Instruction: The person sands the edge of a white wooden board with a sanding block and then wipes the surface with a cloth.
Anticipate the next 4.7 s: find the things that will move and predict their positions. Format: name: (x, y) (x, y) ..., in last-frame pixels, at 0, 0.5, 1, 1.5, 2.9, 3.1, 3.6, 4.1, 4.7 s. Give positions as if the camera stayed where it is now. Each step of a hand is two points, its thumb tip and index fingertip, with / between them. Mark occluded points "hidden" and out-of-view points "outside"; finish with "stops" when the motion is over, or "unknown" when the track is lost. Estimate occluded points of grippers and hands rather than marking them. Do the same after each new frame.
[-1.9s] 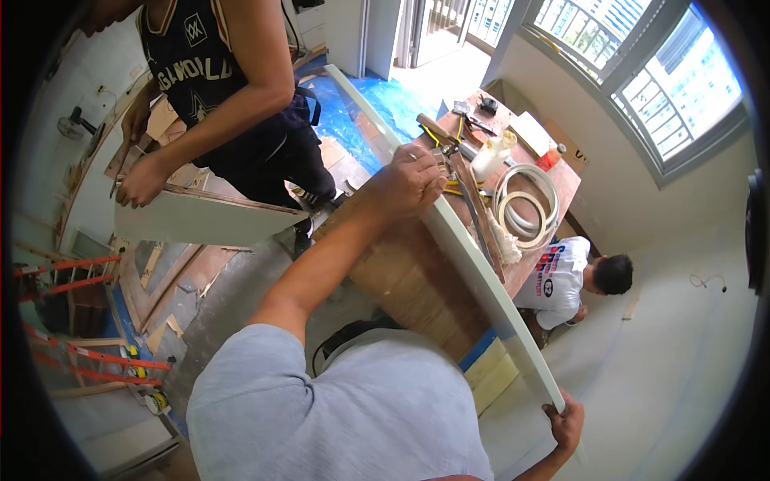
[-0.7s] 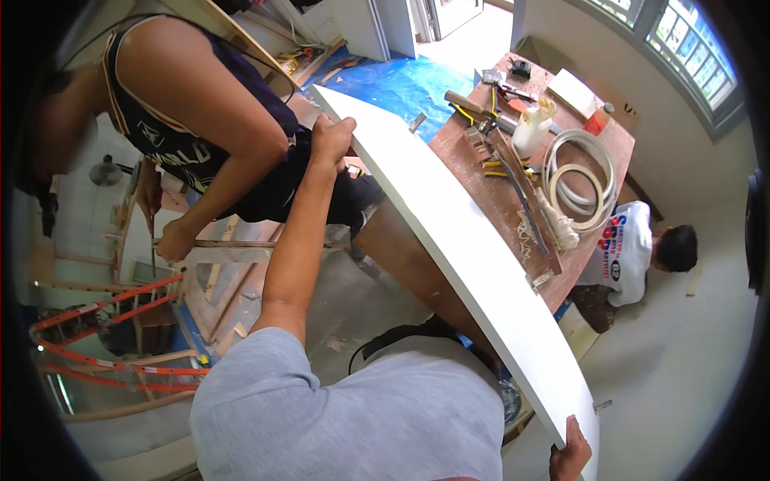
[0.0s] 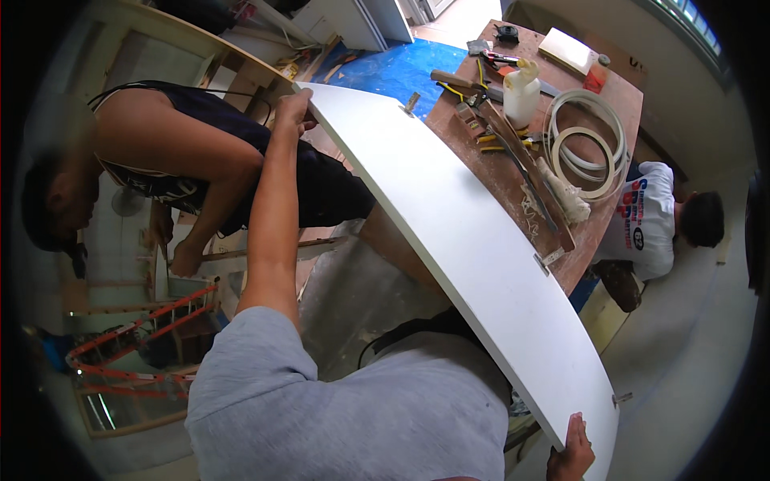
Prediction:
long white board with hinges: (472, 240) (479, 254) (493, 253) (494, 239) (520, 232) (502, 211) (481, 201) (514, 238) (560, 365)
left hand: (312, 91)/(313, 99) (316, 98)/(314, 103) (328, 88)/(322, 86) (395, 122)/(394, 101) (545, 246)/(536, 190) (561, 299)/(588, 262) (376, 76)/(356, 64) (487, 135)/(421, 103) (380, 123)/(349, 96)
right hand: (560, 441)/(575, 417) (567, 448)/(579, 417) (579, 441)/(593, 410) (603, 419)/(619, 396) (592, 300)/(589, 264) (590, 302)/(593, 263) (588, 301)/(603, 265) (582, 326)/(597, 287) (567, 459)/(588, 466)

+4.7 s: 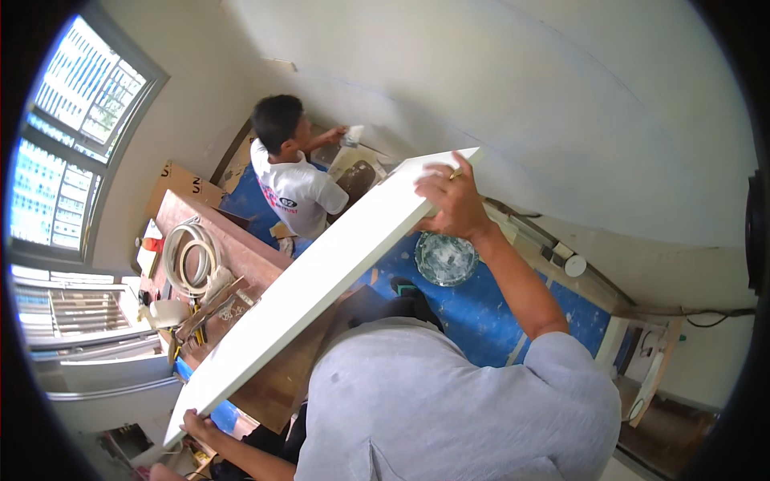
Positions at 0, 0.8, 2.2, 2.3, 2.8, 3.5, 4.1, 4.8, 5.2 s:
long white board with hinges: (325, 274) (336, 306) (281, 347) (287, 341) (304, 342) (302, 347) (303, 350) (279, 356) (267, 364)
left hand: (191, 410)/(181, 423) (240, 432)/(240, 430) (207, 409)/(207, 406) (206, 406)/(206, 403) (233, 415)/(233, 413) (270, 411)/(276, 411) (286, 400)/(269, 406) (319, 403)/(291, 402) (280, 419)/(265, 423)
right hand: (406, 230)/(413, 192) (442, 280)/(421, 275) (446, 226)/(408, 231) (443, 231)/(406, 237) (450, 262)/(419, 266) (452, 282)/(421, 278) (428, 311)/(401, 295) (337, 379)/(314, 380) (313, 391)/(296, 399)

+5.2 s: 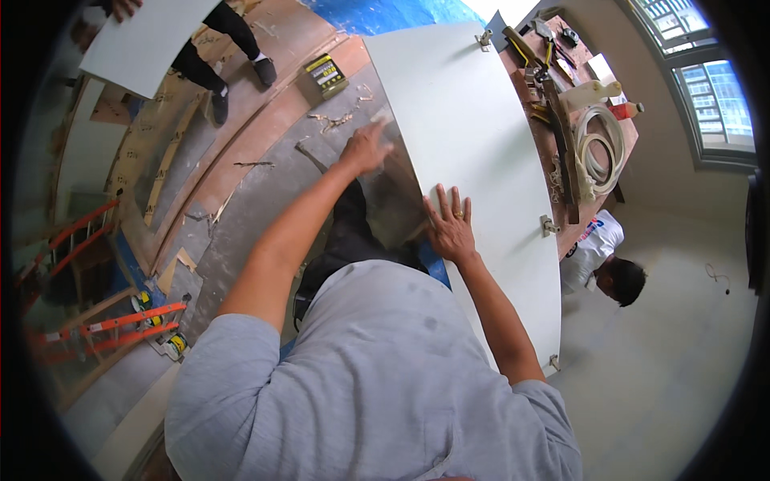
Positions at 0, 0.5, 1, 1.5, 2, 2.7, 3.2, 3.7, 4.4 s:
long white board with hinges: (491, 192) (465, 144) (454, 113) (458, 117) (460, 123) (487, 184) (497, 213) (486, 173) (486, 173)
long wooden sanding block with dark sandpaper: (563, 144) (563, 144) (563, 144) (563, 144) (563, 144) (563, 144) (563, 144) (560, 145) (542, 167)
left hand: (388, 145)/(386, 116) (381, 58)/(380, 63) (392, 59)/(386, 51) (397, 79)/(390, 77) (362, 37)/(357, 41) (391, 169)/(382, 160) (385, 116)/(394, 107) (375, 148)/(382, 138) (436, 169)/(460, 133)
right hand: (429, 225)/(425, 197) (406, 166)/(405, 136) (403, 156)/(404, 126) (396, 130)/(408, 107) (404, 122)/(418, 102) (447, 228)/(464, 209) (434, 225)/(455, 210) (559, 175)/(576, 165) (555, 207)/(563, 182)

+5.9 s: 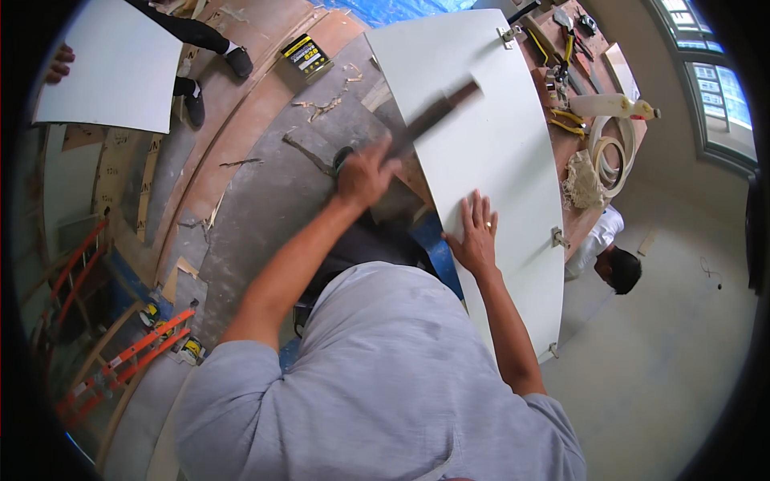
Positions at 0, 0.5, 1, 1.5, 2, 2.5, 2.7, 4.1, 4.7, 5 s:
long white board with hinges: (493, 186) (499, 204) (501, 209) (502, 209) (504, 213) (500, 212) (500, 215) (485, 227) (490, 226) (491, 224)
long wooden sanding block with dark sandpaper: (403, 141) (395, 138) (369, 105) (382, 129) (404, 160) (377, 124) (417, 204) (451, 273) (433, 234) (451, 283)
left hand: (397, 164)/(386, 135) (395, 162)/(382, 135) (375, 123)/(361, 100) (386, 153)/(377, 129) (400, 182)/(394, 155) (381, 149)/(374, 125) (400, 219)/(408, 194) (436, 286)/(447, 275) (427, 254)/(433, 237) (438, 293)/(447, 277)
right hand: (446, 237)/(466, 197) (453, 277)/(468, 239) (453, 275)/(473, 240) (454, 275)/(469, 242) (454, 275)/(470, 241) (453, 276)/(469, 241) (453, 279)/(470, 245) (498, 365)/(491, 360) stops

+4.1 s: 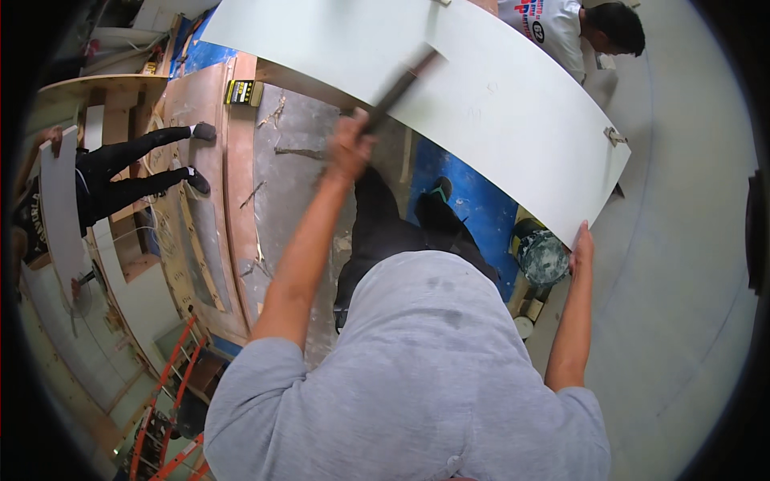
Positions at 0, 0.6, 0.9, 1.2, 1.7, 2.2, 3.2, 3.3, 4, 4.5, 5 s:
long white board with hinges: (448, 82) (445, 75) (447, 74) (447, 76) (439, 76) (441, 83) (443, 74) (446, 77) (467, 88) (486, 106) (493, 112)
long wooden sanding block with dark sandpaper: (379, 114) (333, 97) (391, 124) (330, 81) (302, 82) (298, 77) (205, 47) (209, 42) (438, 140) (461, 160) (473, 159)
left hand: (373, 136)/(364, 114) (338, 113)/(322, 94) (382, 141)/(368, 116) (339, 93)/(319, 76) (312, 91)/(292, 79) (305, 92)/(286, 81) (210, 54)/(198, 51) (214, 49)/(202, 46) (440, 168)/(423, 145) (460, 179)/(449, 157) (481, 173)/(462, 153)
right hand: (584, 221)/(576, 223) (585, 215)/(576, 219) (584, 220)/(575, 224) (587, 221)/(580, 225) (587, 222)/(579, 224) (592, 225)/(583, 225) (602, 237)/(596, 241) (600, 246)/(594, 251) (585, 211)/(574, 213) (595, 215)/(571, 211) (578, 214)/(569, 209)

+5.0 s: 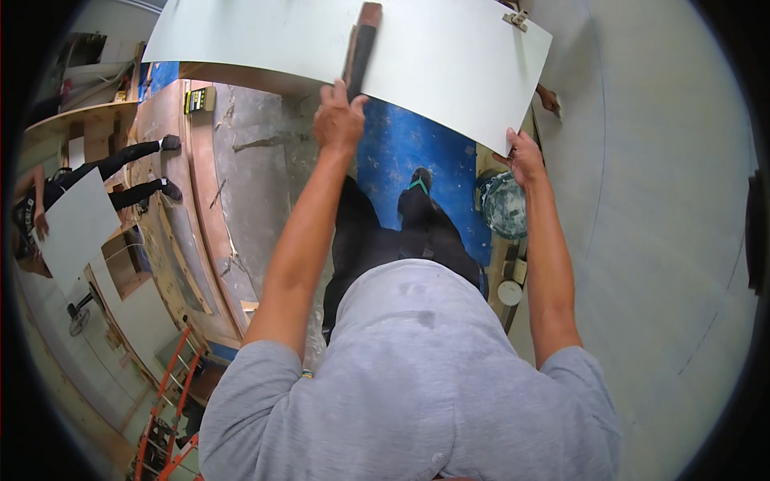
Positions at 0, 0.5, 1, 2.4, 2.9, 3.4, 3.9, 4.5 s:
long white board with hinges: (379, 42) (380, 42) (389, 39) (386, 40) (377, 35) (376, 39) (373, 34) (360, 31)
long wooden sanding block with dark sandpaper: (353, 84) (340, 92) (361, 104) (456, 148) (418, 137) (398, 126) (386, 121) (314, 87)
left hand: (364, 96)/(340, 81) (355, 108)/(332, 92) (376, 126)/(355, 104) (446, 168)/(449, 140) (408, 158)/(399, 130) (394, 149)/(384, 120) (378, 143)/(369, 115) (328, 108)/(308, 89)
right hand: (509, 127)/(502, 126) (507, 129)/(499, 128) (521, 125)/(497, 129) (547, 139)/(504, 129) stops

